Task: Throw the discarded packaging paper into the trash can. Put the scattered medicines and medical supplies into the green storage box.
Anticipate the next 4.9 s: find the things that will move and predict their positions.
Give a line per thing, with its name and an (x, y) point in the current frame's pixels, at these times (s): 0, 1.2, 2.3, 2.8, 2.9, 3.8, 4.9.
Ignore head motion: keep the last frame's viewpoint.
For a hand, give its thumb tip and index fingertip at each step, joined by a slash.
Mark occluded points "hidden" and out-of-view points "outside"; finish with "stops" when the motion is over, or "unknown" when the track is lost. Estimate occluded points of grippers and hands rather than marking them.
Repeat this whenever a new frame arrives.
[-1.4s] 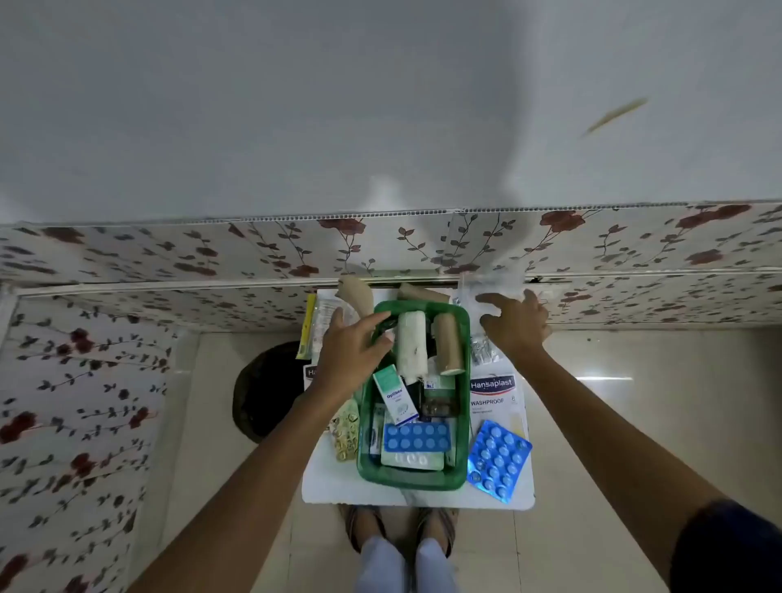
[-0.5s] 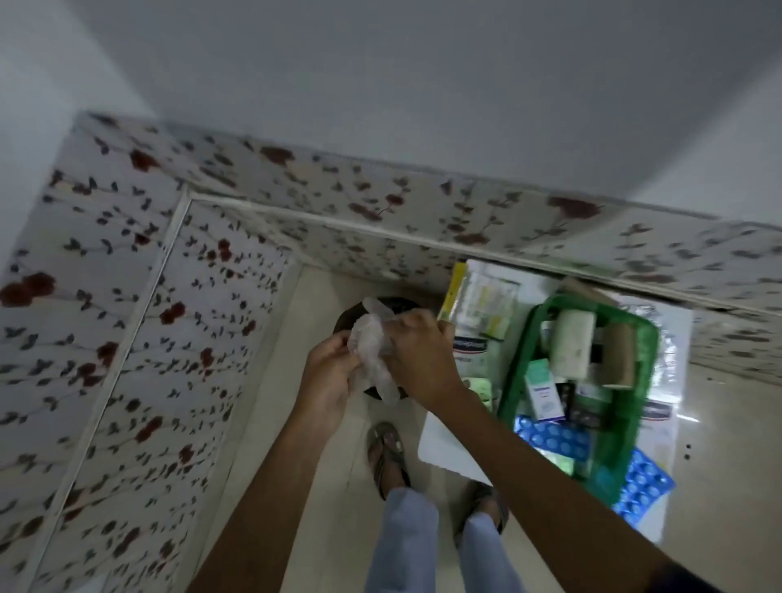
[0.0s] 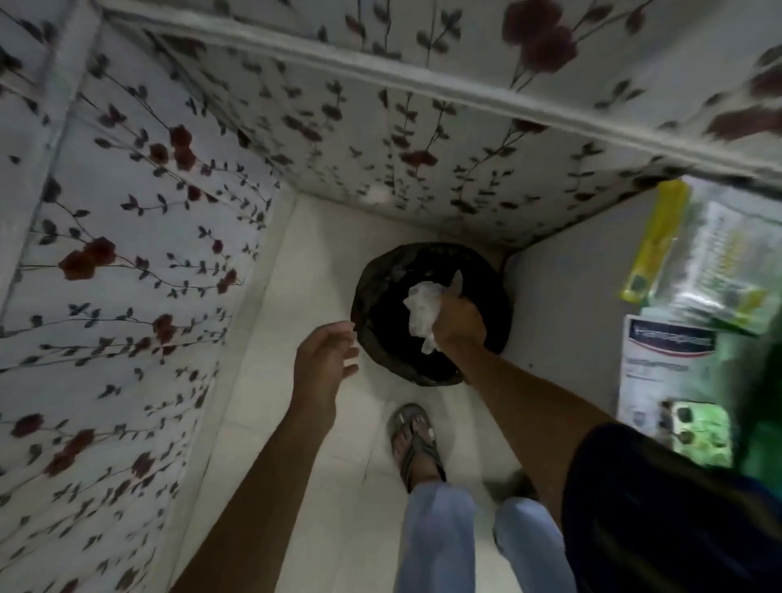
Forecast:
translucent white wrapper: (424, 312) (466, 322) stops
Hansaplast plaster packet: (663, 373) (663, 373) outside outside outside outside outside
gold-green blister pack: (700, 433) (700, 433) (722, 466) outside outside (779, 531) hidden
small silver blister pack: hidden hidden hidden hidden outside (678, 448) outside
left hand: (349, 335)/(358, 327) (704, 448)/(611, 399) outside outside outside (660, 477)/(658, 411) outside
right hand: (433, 317)/(459, 278) outside outside outside outside outside outside

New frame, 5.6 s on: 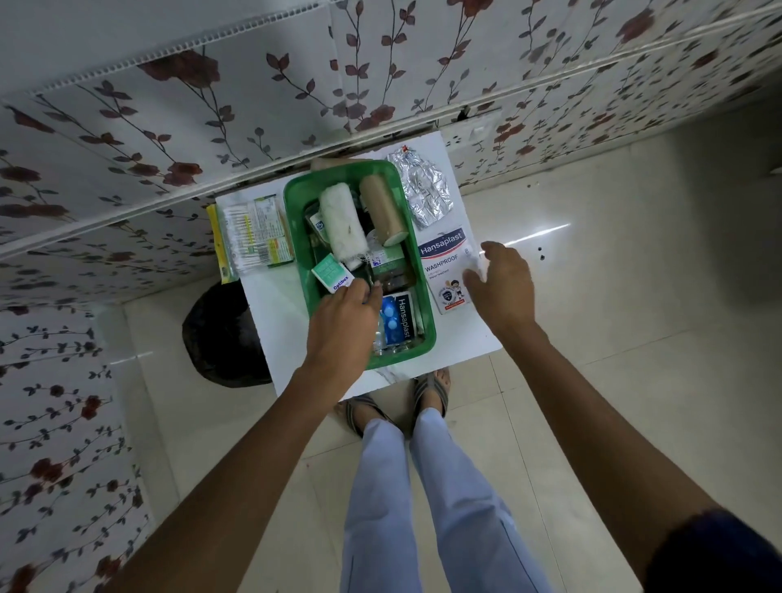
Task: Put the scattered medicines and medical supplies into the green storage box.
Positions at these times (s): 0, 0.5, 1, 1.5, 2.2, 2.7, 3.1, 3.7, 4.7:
Hansaplast plaster packet: (448, 270) (460, 241) (320, 280) stops
cotton swab packet with yellow edge: (250, 236) (250, 236) (253, 226) (264, 235) (317, 210) (330, 227) (319, 225) (313, 220) (302, 231)
large silver foil medicine strip: (422, 186) (422, 186) (405, 169) (411, 172) (429, 177) (348, 329) (326, 325) stops
left hand: (345, 335)/(365, 299) (314, 255)/(333, 234) (263, 226)/(212, 229) (245, 239)/(246, 249) (292, 231)/(275, 206) (299, 251)/(300, 241) (309, 248)/(285, 217) (307, 251)/(296, 235) (314, 260)/(302, 240)
right hand: (468, 269)/(486, 245) (477, 256)/(483, 239) (420, 173)/(411, 144) (415, 198)/(440, 178) (439, 190)/(457, 174) (379, 312)/(354, 276) (366, 273)/(344, 244) (343, 271)/(330, 228) (399, 319)/(384, 306)

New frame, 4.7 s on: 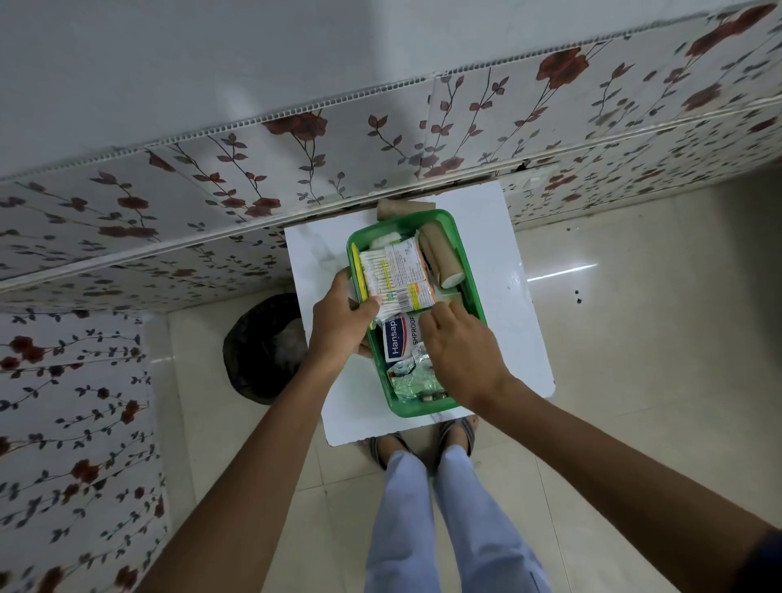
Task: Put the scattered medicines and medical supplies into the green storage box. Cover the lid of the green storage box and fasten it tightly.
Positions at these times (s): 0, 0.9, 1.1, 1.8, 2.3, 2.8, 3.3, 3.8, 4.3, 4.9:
tan bandage roll: (404, 208) (406, 210) (450, 199) (397, 326) (385, 335) (385, 335) (385, 335) (385, 335) (385, 335) hidden
green storage box: (419, 313) (408, 328) (421, 316) (431, 309) (427, 309) (413, 311) (359, 316) (407, 309) (403, 310) (415, 304)
green lid with yellow label: hidden (478, 343) hidden hidden hidden (479, 302) (465, 282) (443, 268) (436, 287) (407, 302)
left hand: (377, 296)/(366, 275) (361, 297)/(366, 285) (373, 290)/(376, 275) (354, 281)/(375, 283) (386, 295)/(379, 285) (344, 300)/(344, 325) (296, 314)/(301, 335) (346, 290)/(369, 294) (338, 285)/(350, 278) (364, 291)/(356, 271)
right hand: (454, 360)/(441, 346) (429, 221)/(423, 210) (469, 206)/(473, 194) (408, 347)/(401, 314) (432, 297)/(421, 289) (468, 278)/(476, 277) (516, 279)/(510, 273) (414, 311)/(451, 267) (442, 297)/(462, 234) (419, 303)/(451, 248)

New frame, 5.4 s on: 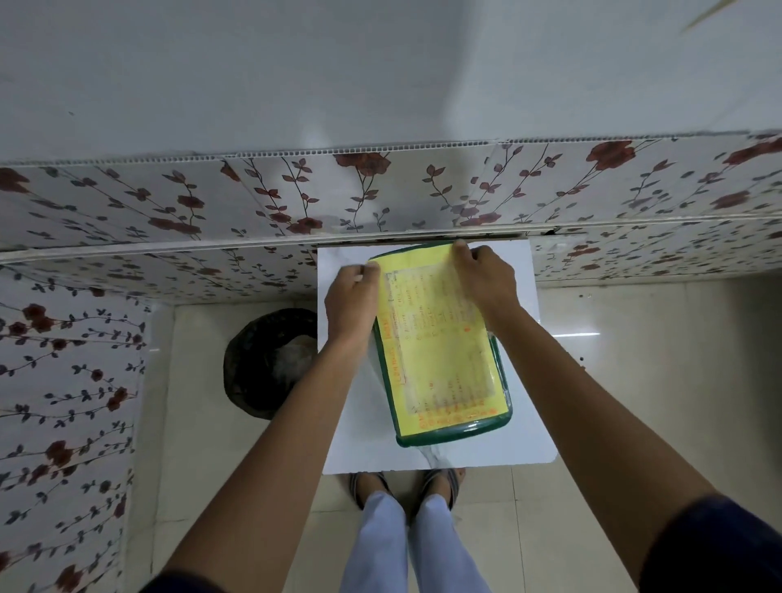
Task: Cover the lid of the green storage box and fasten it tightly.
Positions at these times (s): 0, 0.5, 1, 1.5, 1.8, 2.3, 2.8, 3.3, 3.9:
left hand: (374, 263)/(379, 274) (351, 251)/(368, 271) (350, 244)/(371, 269) (360, 361)/(390, 373) (360, 364)/(388, 380) (361, 363)/(388, 380) (354, 243)/(360, 263) (350, 246)/(365, 269) (378, 302)/(382, 319)
right hand: (462, 238)/(461, 258) (469, 233)/(458, 260) (474, 232)/(463, 254) (510, 343)/(487, 372) (510, 351)/(490, 372) (507, 350)/(492, 367) (464, 227)/(463, 248) (458, 234)/(453, 255) (480, 272)/(470, 298)

